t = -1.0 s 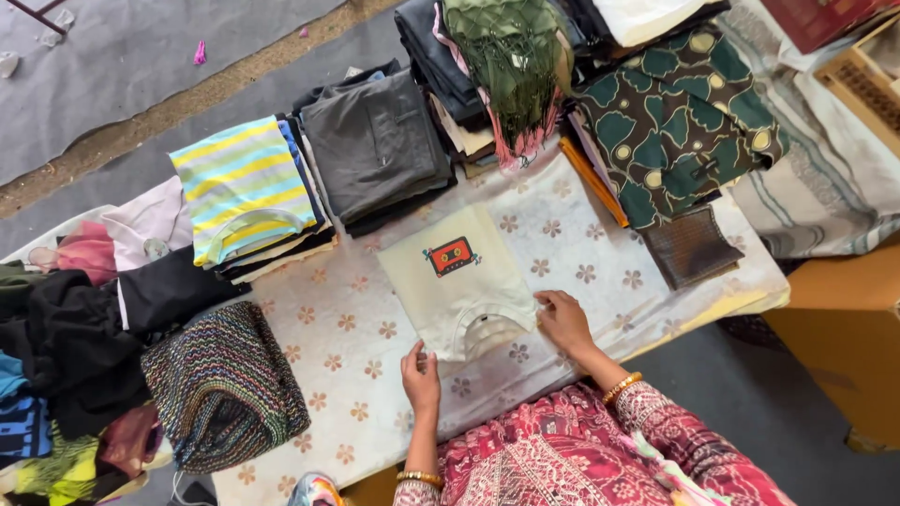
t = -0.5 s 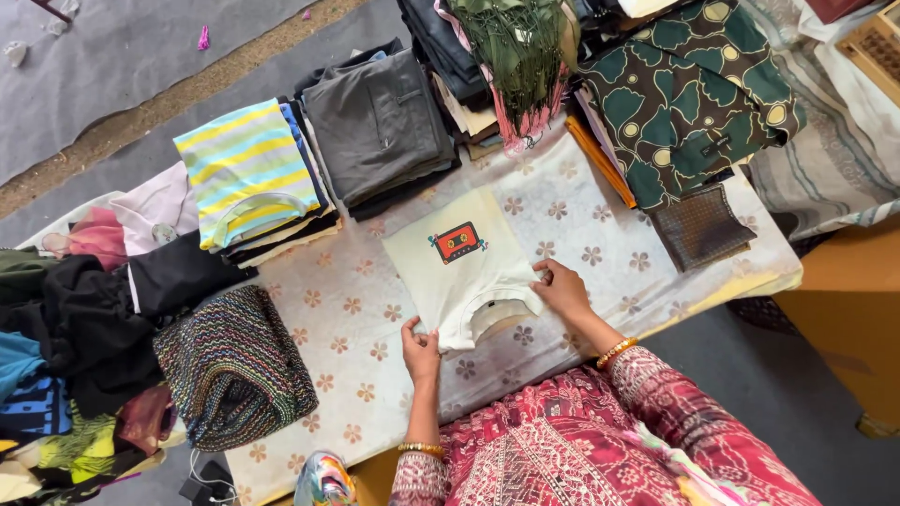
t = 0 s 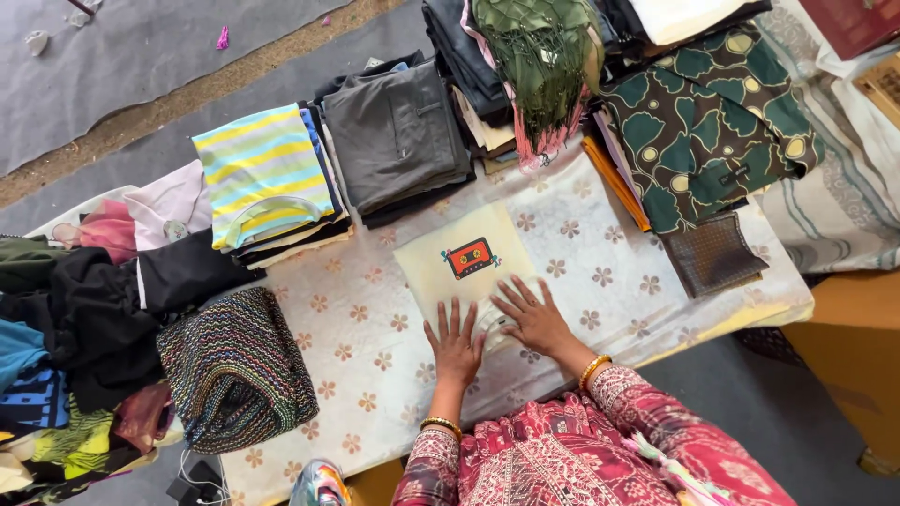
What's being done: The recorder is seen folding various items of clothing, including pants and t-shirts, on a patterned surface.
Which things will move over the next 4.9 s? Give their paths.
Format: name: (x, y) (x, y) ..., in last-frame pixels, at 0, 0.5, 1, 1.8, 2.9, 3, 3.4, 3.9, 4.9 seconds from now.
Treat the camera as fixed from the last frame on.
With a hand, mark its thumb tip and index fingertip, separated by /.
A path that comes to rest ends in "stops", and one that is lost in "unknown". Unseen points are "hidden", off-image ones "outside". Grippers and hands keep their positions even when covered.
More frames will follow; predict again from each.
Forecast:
white t-shirt with orange cassette print: (471, 274) (471, 274) (471, 274) (471, 274) (485, 296) (485, 293) (484, 269) (472, 277) (426, 280)
left hand: (481, 331)/(469, 301) (468, 258)/(455, 231) (439, 249)/(414, 229) (459, 335)/(439, 308) (449, 323)/(448, 300) (442, 321)/(441, 291) (461, 318)/(454, 301) (454, 317)/(447, 302) (403, 333)/(394, 319)
right hand: (499, 330)/(491, 297) (464, 271)/(457, 240) (471, 236)/(469, 203) (528, 298)/(522, 270) (539, 295)/(525, 272) (542, 292)/(525, 269) (545, 287)/(536, 271) (527, 294)/(519, 269) (475, 305)/(479, 269)

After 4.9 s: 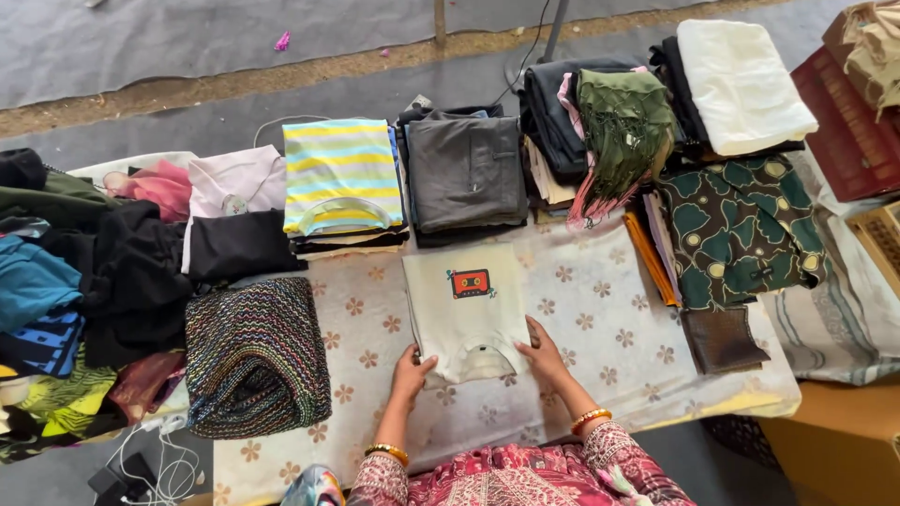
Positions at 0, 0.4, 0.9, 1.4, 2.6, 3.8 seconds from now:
white t-shirt with orange cassette print: (467, 312) (461, 331) (345, 169) (352, 177) stops
left hand: (437, 359)/(426, 343) (404, 344)/(424, 305) (289, 212)/(274, 183) (337, 185)/(317, 159) (327, 360)/(313, 334) (58, 271)/outside
right hand: (516, 347)/(524, 314) (518, 330)/(500, 288) (401, 203)/(401, 173) (391, 216)/(391, 194) (505, 381)/(502, 341) (501, 407)/(503, 376)

